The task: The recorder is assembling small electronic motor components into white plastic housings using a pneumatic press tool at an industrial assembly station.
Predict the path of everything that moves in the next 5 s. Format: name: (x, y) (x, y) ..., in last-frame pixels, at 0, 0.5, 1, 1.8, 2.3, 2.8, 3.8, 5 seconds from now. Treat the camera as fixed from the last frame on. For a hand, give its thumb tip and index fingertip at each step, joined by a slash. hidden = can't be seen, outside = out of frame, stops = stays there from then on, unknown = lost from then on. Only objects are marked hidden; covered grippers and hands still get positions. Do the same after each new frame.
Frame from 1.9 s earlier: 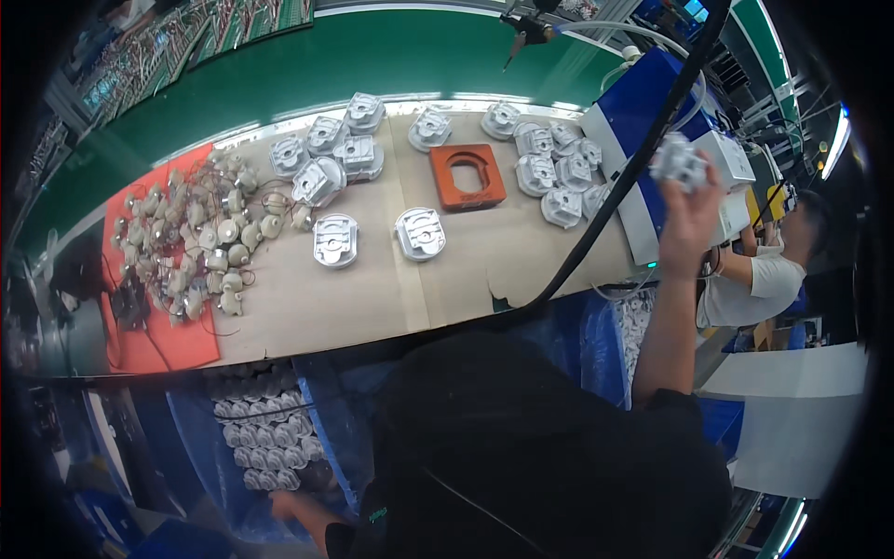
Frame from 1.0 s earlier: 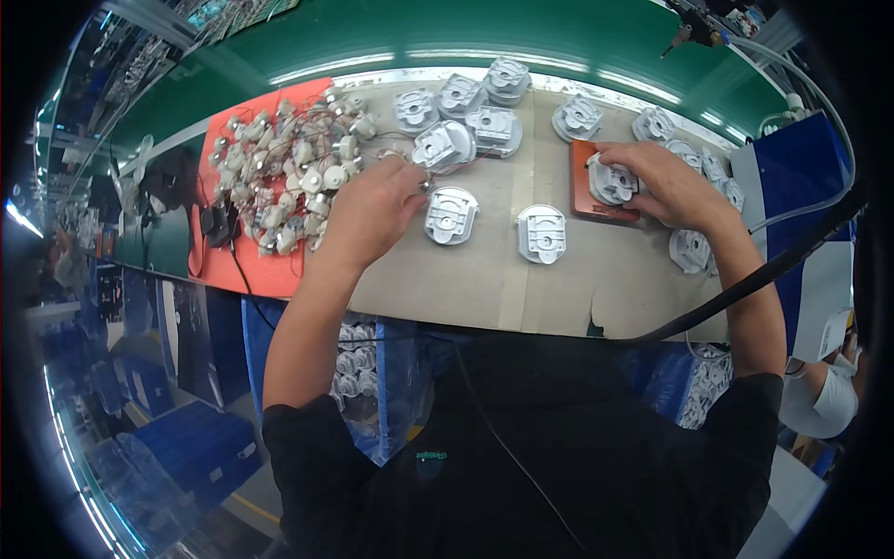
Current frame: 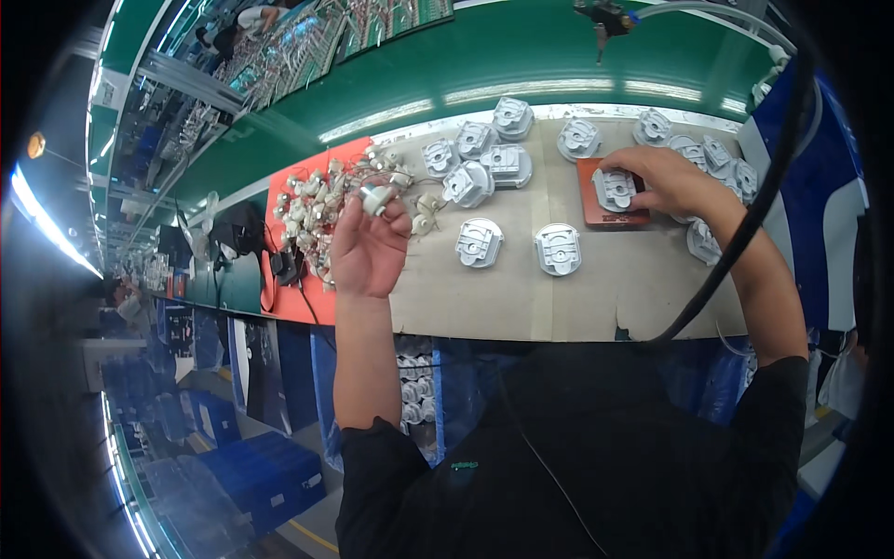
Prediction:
small motor with wires: (377, 200) (574, 154) (606, 175) (609, 178) (615, 175) stops
hanging pneumatic press tool: (608, 17) (608, 17) (608, 17) (623, 10) (686, 74) (665, 99) (670, 93) (668, 46)
left hand: (347, 200)/(374, 176) (566, 158)/(563, 138) (600, 190)/(600, 165) (599, 190)/(607, 169) (610, 183)/(618, 164) (613, 189)/(624, 168) (614, 202)/(620, 161) (610, 205)/(609, 168)
right hand: (634, 202)/(606, 165) (644, 198)/(623, 153) (686, 204)/(681, 165) unknown

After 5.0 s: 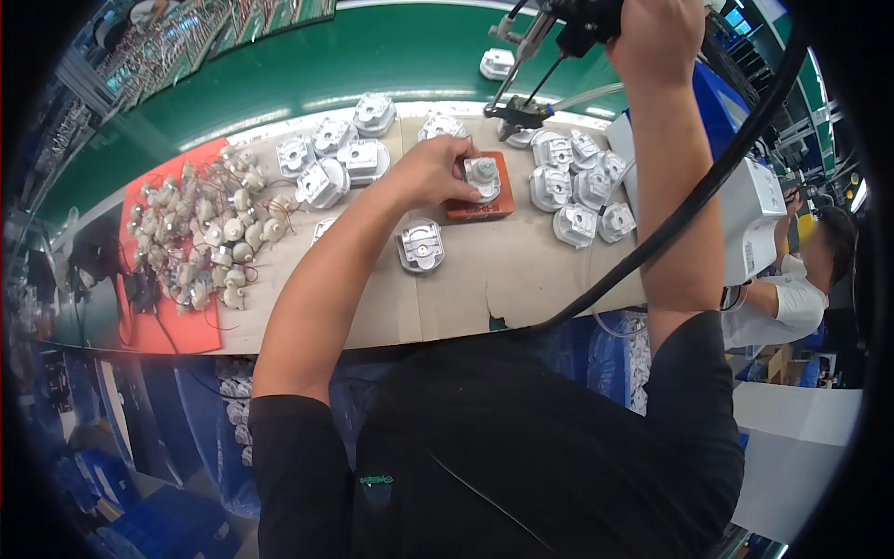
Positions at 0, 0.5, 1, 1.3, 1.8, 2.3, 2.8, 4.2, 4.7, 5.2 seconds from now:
white plastic housing: (481, 180) (470, 176) (168, 382) (243, 456) (320, 453) hidden hidden hidden hidden hidden
small motor with wires: (483, 169) (462, 164) (162, 403) (242, 467) hidden hidden hidden hidden hidden hidden
hanging pneumatic press tool: (559, 42) outside stops
white plastic housing: (497, 64) (497, 64) (455, 68) (485, 52) (544, 52) (497, 149) (478, 172) stops
small motor with wires: (233, 298) (233, 298) (233, 298) (233, 298) (233, 298) (233, 298) hidden (251, 303) (238, 284) (475, 160)
left hand: (474, 201)/(473, 165) (457, 199)/(450, 160) (183, 400)/(162, 395) (244, 457)/(251, 464) (334, 465)/(327, 473) (289, 465)/(286, 475) (255, 265)/(244, 251) (264, 325)/(259, 299) (242, 305)/(233, 279) (466, 172)/(456, 154)
right hand: outside (592, 63)/(631, 51) (449, 85)/(475, 64) (482, 61)/(494, 51) (535, 65)/(535, 49) (521, 175)/(487, 122) (511, 196)/(463, 152) (518, 189)/(509, 146) (503, 188)/(485, 145) (570, 158)/(571, 117)

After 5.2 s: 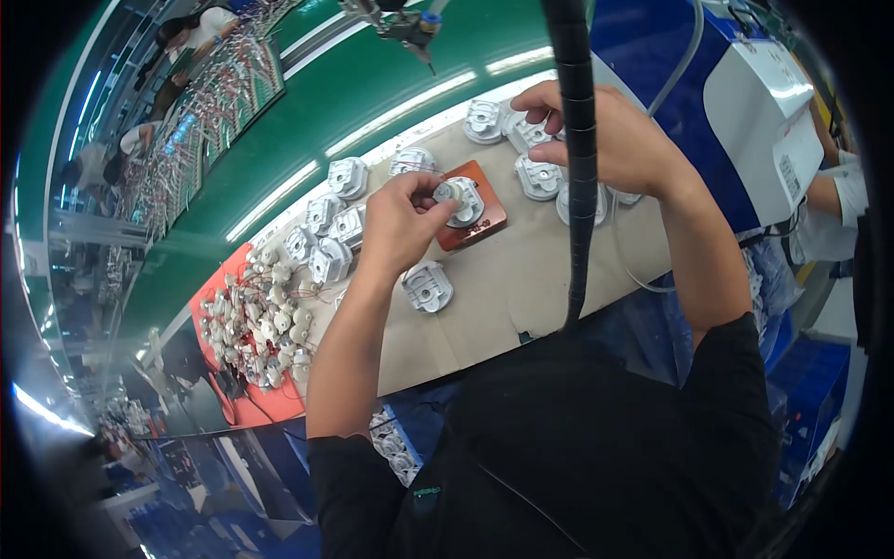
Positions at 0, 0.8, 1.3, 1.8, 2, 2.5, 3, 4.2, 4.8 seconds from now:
hanging pneumatic press tool: (398, 20) (398, 20) (377, 22) (451, 84) (449, 105) (443, 122) (467, 86) (408, 98) (421, 12)
left hand: (452, 202)/(438, 185) (467, 200)/(441, 195) (467, 199)/(442, 197) (469, 198)/(444, 195) (472, 201)/(446, 198) (472, 202)/(445, 198) (467, 203)/(444, 189) (468, 211)/(442, 189) (461, 195)/(450, 176)
right hand: (538, 152)/(521, 104) (542, 129)/(531, 86) outside outside (359, 18)/outside (356, 44)/(391, 14) outside (269, 10)/outside (490, 79)/(495, 47)

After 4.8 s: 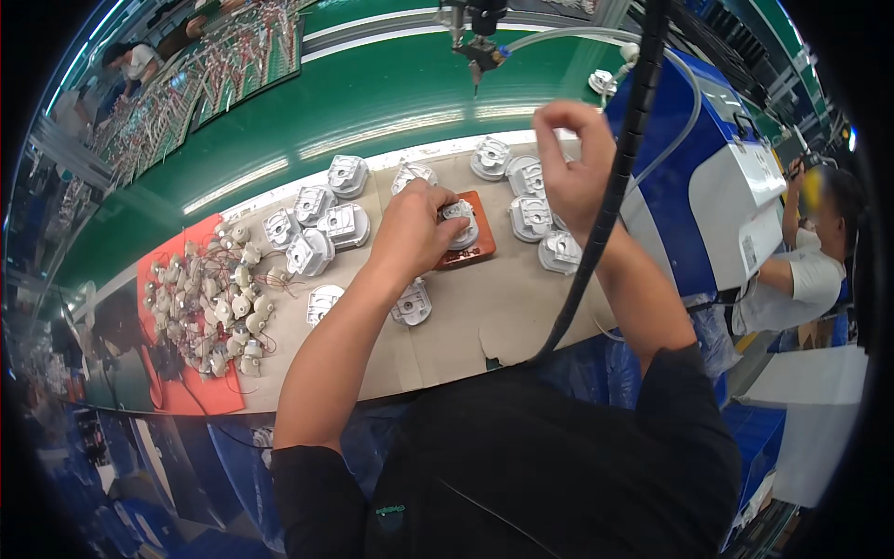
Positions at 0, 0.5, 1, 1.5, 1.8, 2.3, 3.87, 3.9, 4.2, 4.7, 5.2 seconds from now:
white plastic housing: (460, 226) (287, 315) (252, 507) (314, 494) (350, 499) (373, 500) hidden hidden hidden hidden hidden
small motor with wires: (455, 214) (260, 324) (245, 514) (308, 503) (348, 507) hidden hidden hidden hidden hidden hidden
white plastic housing: (490, 158) (492, 156) (461, 222) (503, 184) (498, 181) (478, 211) (454, 231) stops
small motor with wires: hidden hidden (277, 281) (277, 281) (277, 281) hidden (272, 311) (272, 311) (207, 281) (435, 220) (444, 221)
left hand: (458, 220)/(450, 201) (270, 341)/(248, 314) (244, 518)/(240, 517) (306, 510)/(304, 514) (344, 506)/(343, 512) (363, 502)/(365, 505) (280, 319)/(270, 306) (278, 318)/(268, 304) (230, 272)/(219, 255) (433, 229)/(435, 207) (437, 234)/(447, 211)
right hand: (527, 123)/(542, 99) (509, 166)/(507, 131) (495, 225)/(468, 187) (534, 176)/(499, 150) (528, 173)/(493, 151) (514, 206)/(479, 178) (557, 264)/(549, 227) (555, 265)/(547, 228) (553, 263)/(548, 230) (551, 260)/(544, 225) (546, 260)/(536, 227)

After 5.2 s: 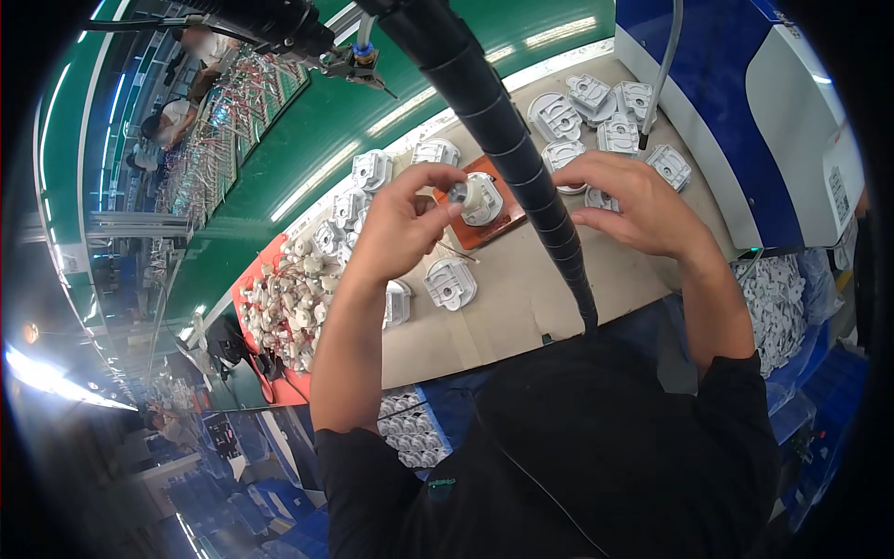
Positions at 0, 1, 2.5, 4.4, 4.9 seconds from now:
hanging pneumatic press tool: (307, 39) (307, 39) (307, 39) hidden (449, 114)
small motor with wires: (462, 194) (471, 193) (505, 164) (512, 163) (504, 168)
left hand: (455, 211)/(460, 183) (460, 207)/(472, 182) (480, 199)/(484, 171) stops
right hand: (579, 217)/(559, 180) (568, 194)/(550, 160) (557, 28)/(533, 17) unknown

